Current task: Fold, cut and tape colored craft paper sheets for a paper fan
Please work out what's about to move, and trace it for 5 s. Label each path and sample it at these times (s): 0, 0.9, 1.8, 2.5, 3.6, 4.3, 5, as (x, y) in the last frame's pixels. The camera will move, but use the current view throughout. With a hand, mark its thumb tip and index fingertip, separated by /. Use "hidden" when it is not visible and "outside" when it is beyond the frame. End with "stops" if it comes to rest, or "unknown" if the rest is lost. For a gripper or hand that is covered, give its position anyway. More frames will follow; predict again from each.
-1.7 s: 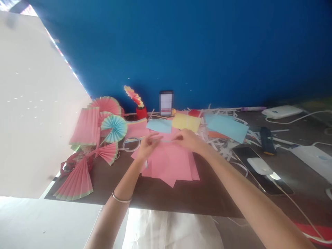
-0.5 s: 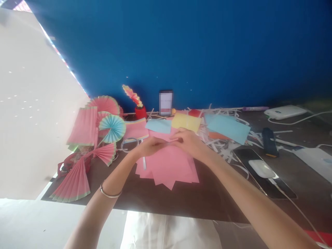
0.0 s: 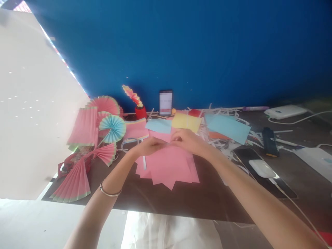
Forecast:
small pink paper sheet with blue edge: (167, 162) (164, 160) (163, 168) (169, 168) (178, 156) (158, 155) (160, 161)
thin light blue paper strip: (144, 163) (144, 163) hidden hidden (143, 155) (154, 143) (168, 144)
left hand: (167, 145)/(169, 150) (162, 143)/(165, 145) (167, 149)/(168, 147) (170, 145)/(170, 146) (142, 143)/(140, 146) (152, 146)/(150, 148) (154, 147)/(155, 150)
right hand: (169, 142)/(171, 145) (175, 139)/(172, 141) (174, 144)/(169, 141) (174, 141)/(173, 145) (179, 140)/(178, 142) (164, 150)/(164, 141) (182, 140)/(182, 141)

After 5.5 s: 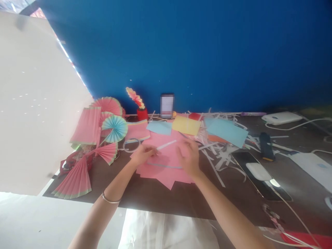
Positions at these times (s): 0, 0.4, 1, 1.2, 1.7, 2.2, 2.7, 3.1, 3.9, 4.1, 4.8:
thin light blue paper strip: (165, 146) (168, 146) (168, 146) (168, 146) (169, 146) (168, 146) (167, 145) (167, 145) (160, 146) (154, 148) (189, 162)
white tape backing strip: hidden hidden hidden hidden hidden hidden hidden hidden (186, 140) (208, 144) hidden
left hand: (158, 149)/(159, 152) (163, 152)/(165, 153) (161, 154)/(164, 155) (161, 154)/(165, 155) (161, 155)/(165, 156) (163, 153)/(165, 155) (162, 154)/(165, 156) (162, 153)/(165, 157) (153, 148)/(151, 153) (149, 147)/(146, 153) (149, 142)/(151, 144)
right hand: (177, 146)/(175, 142) (166, 153)/(162, 154) (166, 153)/(164, 154) (166, 153)/(164, 154) (167, 153)/(166, 155) (166, 152)/(163, 154) (165, 153)/(162, 154) (166, 153)/(163, 154) (204, 137)/(201, 138) (220, 136)/(226, 129) (185, 140)/(186, 147)

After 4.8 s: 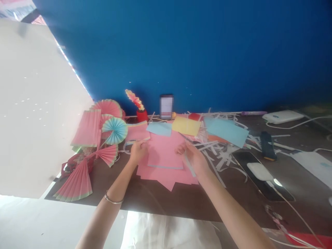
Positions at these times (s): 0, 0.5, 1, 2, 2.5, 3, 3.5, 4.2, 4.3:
thin light blue paper strip: (188, 163) (186, 165) (184, 167) (159, 138) stops

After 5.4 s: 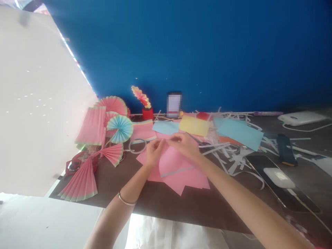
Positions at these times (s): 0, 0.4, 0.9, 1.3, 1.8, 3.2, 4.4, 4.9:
small pink paper sheet with blue edge: (175, 158) (174, 155) (172, 154) (173, 156) (173, 155) (168, 154) stops
left hand: (164, 140)/(166, 142) (160, 138)/(161, 139) (159, 137)/(161, 139) (163, 138)/(166, 143) (163, 137)/(165, 142) (157, 136)/(161, 133) (159, 136)/(164, 132) (159, 136)/(164, 132)
right hand: (169, 139)/(168, 143) (170, 138)/(168, 137) (169, 137)/(166, 137) (168, 138)/(165, 138) (167, 138)/(166, 137) (169, 136)/(168, 137) (178, 133)/(178, 133) (177, 133)/(178, 131)

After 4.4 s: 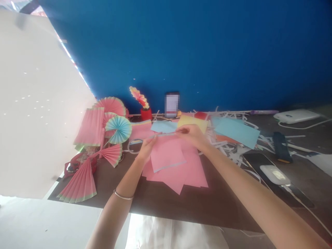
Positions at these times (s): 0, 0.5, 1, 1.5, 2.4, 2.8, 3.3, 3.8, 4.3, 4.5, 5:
small pink paper sheet with blue edge: (168, 153) (168, 153) (169, 151) (171, 151) (175, 151) (176, 150) (174, 149) (175, 150) (171, 152) stops
thin light blue paper strip: (167, 134) (167, 134) (167, 132) (171, 133) (175, 134) (173, 131) (173, 131) (171, 133) hidden hidden hidden
left hand: (157, 135)/(162, 132) (157, 136)/(162, 132) (155, 135)/(159, 131) (172, 137)/(175, 139) (172, 135)/(174, 138) (171, 134)/(171, 136) (170, 132)/(168, 137) (159, 126)/(161, 130) (173, 160)/(165, 146) (171, 156)/(165, 148) (167, 167)/(164, 142)
right hand: (176, 133)/(175, 132) (175, 133)/(175, 131) (177, 131)/(176, 126) (176, 132)/(175, 125) (171, 135)/(172, 127) (177, 129)/(176, 127) (178, 129)/(177, 133) (183, 130)/(184, 135) (177, 143)/(173, 136) (171, 150)/(165, 143) (172, 155)/(172, 137)

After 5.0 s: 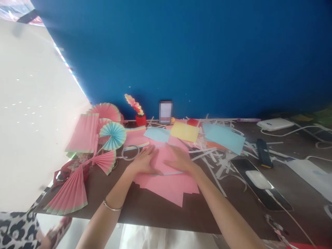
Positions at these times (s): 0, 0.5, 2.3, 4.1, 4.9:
small pink paper sheet with blue edge: (163, 160) (164, 161) (164, 169) stops
yellow paper sheet: (185, 131) (185, 131) (163, 154) (174, 166) (172, 168)
right hand: (165, 161)/(165, 143) (177, 174)/(173, 148) (178, 165)/(173, 165) (180, 167)/(175, 169) (177, 168)/(176, 171)

